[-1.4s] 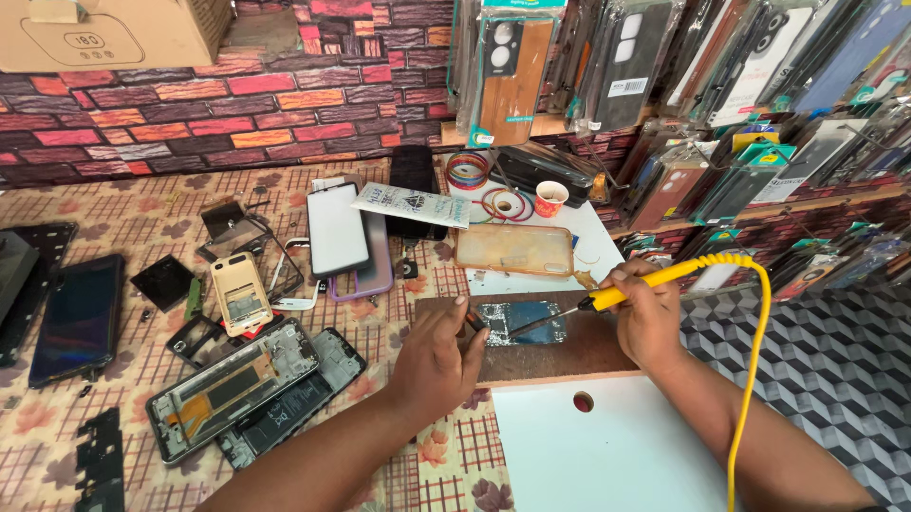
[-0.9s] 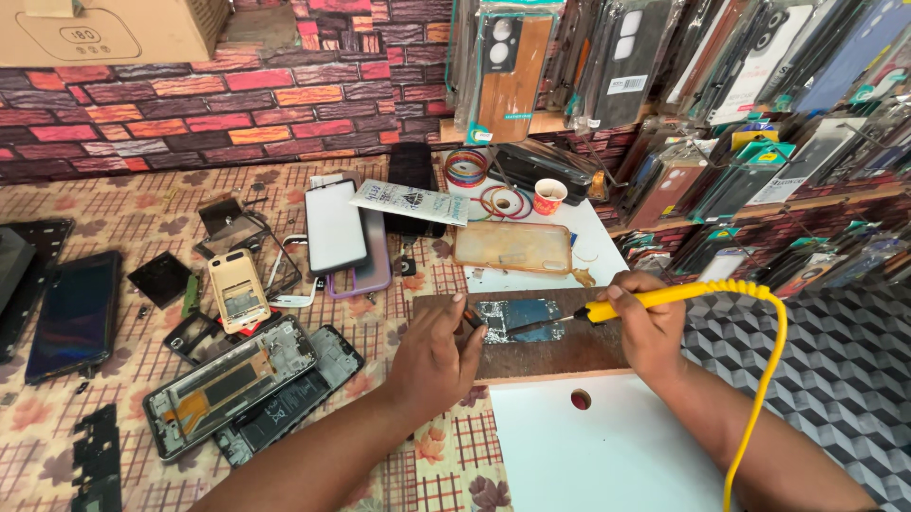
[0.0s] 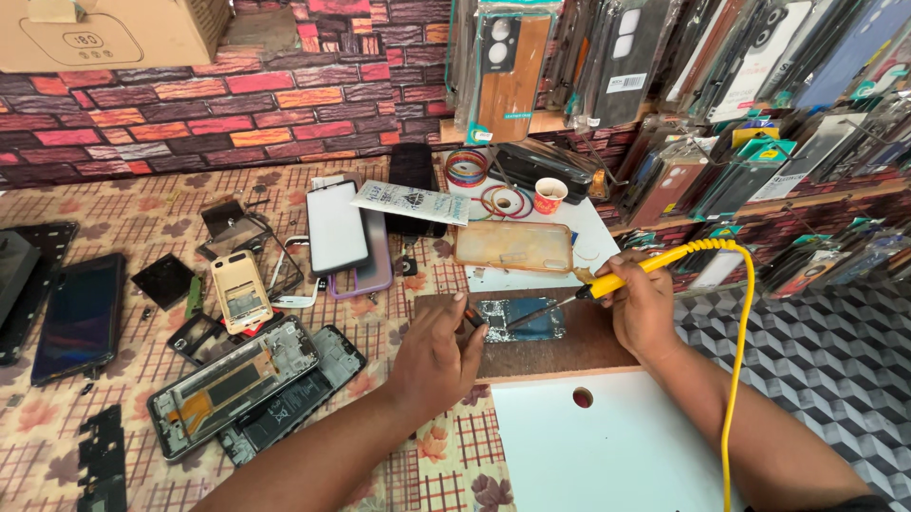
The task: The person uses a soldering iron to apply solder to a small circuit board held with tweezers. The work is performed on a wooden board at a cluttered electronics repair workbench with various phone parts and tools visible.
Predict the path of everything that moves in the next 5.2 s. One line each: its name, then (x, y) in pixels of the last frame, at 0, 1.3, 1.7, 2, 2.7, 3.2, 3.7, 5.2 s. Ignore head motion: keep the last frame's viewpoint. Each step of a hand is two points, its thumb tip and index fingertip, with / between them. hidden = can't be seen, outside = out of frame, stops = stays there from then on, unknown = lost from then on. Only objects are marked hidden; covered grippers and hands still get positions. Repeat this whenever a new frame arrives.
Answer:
yellow soldering iron: (621, 280) (597, 378) (619, 292) (619, 292) (614, 326) (620, 291) (611, 290) (607, 292)
black and orange tweezers: (473, 317) (472, 317) (472, 317) (473, 317) (472, 317) (473, 317) (471, 316) (450, 299)
left hand: (482, 330)/(460, 297) (482, 332)/(457, 299) (482, 332)/(458, 298) (484, 332)/(460, 298) (483, 332)/(459, 298) (482, 332)/(459, 298) (480, 332)/(458, 298) (466, 319)/(430, 278)
right hand: (619, 262)/(610, 269) (578, 370)/(583, 362) (619, 276)/(610, 283) (619, 276)/(608, 283) (604, 314)/(601, 320) (621, 273)/(611, 279) (609, 274)/(599, 280) (607, 275)/(596, 283)

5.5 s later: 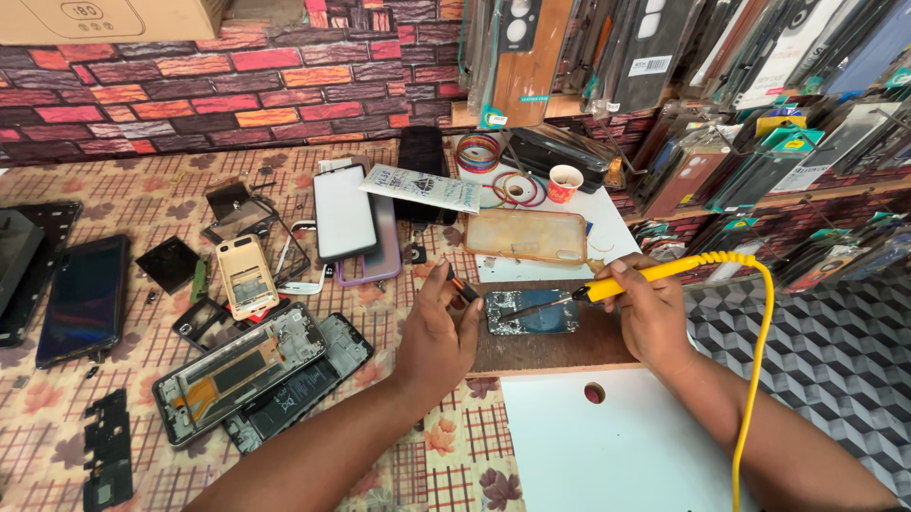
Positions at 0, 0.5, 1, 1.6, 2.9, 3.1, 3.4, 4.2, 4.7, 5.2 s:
yellow soldering iron: (621, 283) (621, 290) (621, 297) (616, 288) (616, 283) (615, 283) (614, 283) (612, 331) (611, 288) (611, 289)
right hand: (622, 268)/(609, 274) (617, 275)/(608, 282) (618, 283)/(610, 286) (615, 272)/(602, 278) (616, 267)/(603, 276) (614, 267)/(601, 277) (614, 267)/(600, 275) (607, 327)/(603, 327) (610, 275)/(601, 279) (610, 276)/(598, 279)

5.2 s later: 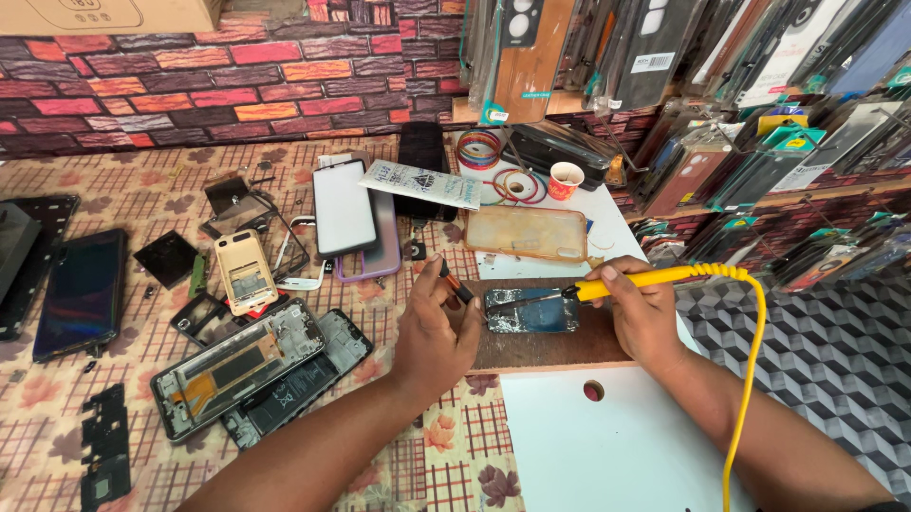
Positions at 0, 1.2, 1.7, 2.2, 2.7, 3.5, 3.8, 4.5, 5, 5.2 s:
yellow soldering iron: (612, 286) (612, 284) (612, 270) (614, 290) (616, 296) (595, 357) (625, 276) (612, 284) stops
right hand: (611, 273)/(598, 276) (611, 271)/(600, 274) (608, 256)/(596, 268) (613, 282)/(602, 282) (614, 287)/(602, 288) (580, 353)/(582, 345) (628, 263)/(616, 264) (606, 273)/(592, 277) (615, 276)/(603, 277) (611, 279)/(600, 280)

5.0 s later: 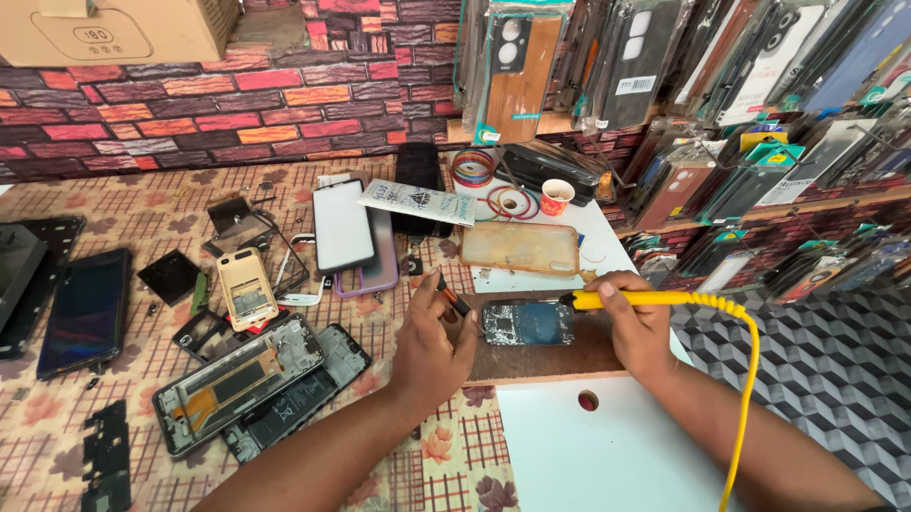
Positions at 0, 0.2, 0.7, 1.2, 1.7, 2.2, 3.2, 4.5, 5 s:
yellow soldering iron: (609, 300) (607, 301) (588, 365) (619, 284) (611, 285) (609, 287) (617, 285) (622, 281) (614, 290)
right hand: (607, 288)/(596, 290) (603, 292)/(593, 293) (567, 361)/(568, 346) (620, 271)/(609, 276) (609, 271)/(595, 276) (605, 276)/(594, 281) (612, 272)/(600, 277) (622, 268)/(610, 271) (609, 279)/(602, 282)

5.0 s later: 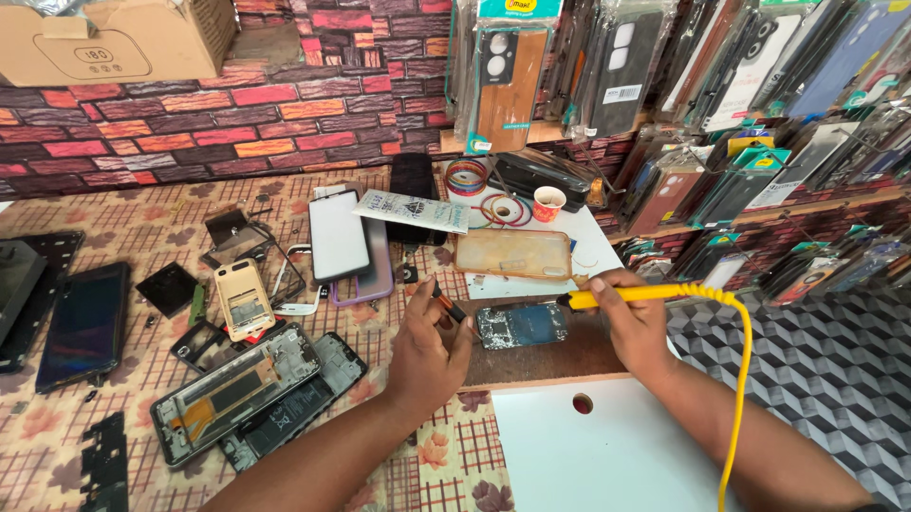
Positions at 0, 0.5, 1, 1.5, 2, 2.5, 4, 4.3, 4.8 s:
yellow soldering iron: (605, 297) (609, 304) (611, 297) (596, 340) (621, 282) (616, 292) (618, 298) (592, 364) (629, 280)
right hand: (599, 286)/(592, 289) (601, 292)/(593, 296) (604, 286)/(596, 293) (579, 332)/(582, 332) (619, 267)/(609, 275) (609, 277)/(600, 287) (610, 284)/(602, 291) (571, 349)/(577, 345) (629, 266)/(621, 272)

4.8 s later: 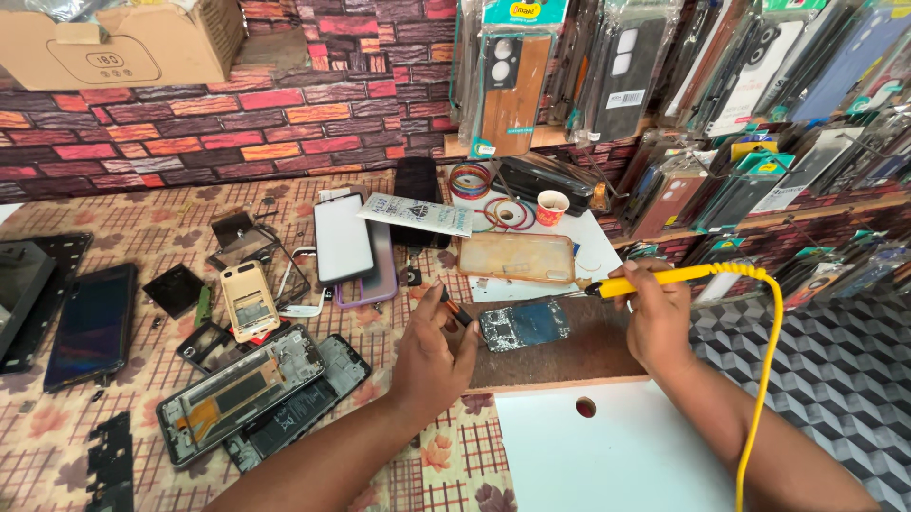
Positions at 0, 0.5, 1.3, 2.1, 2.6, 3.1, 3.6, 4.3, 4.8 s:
yellow soldering iron: (633, 283) (621, 285) (603, 340) (625, 288) (623, 289) (623, 290) (623, 297) (622, 306) (621, 310)
right hand: (633, 268)/(625, 275) (617, 272)/(607, 280) (582, 331)/(582, 332) (619, 274)/(609, 282) (618, 275)/(607, 282) (618, 277)/(605, 284) (616, 282)/(605, 290) (615, 293)/(605, 300) (615, 298)/(607, 302)

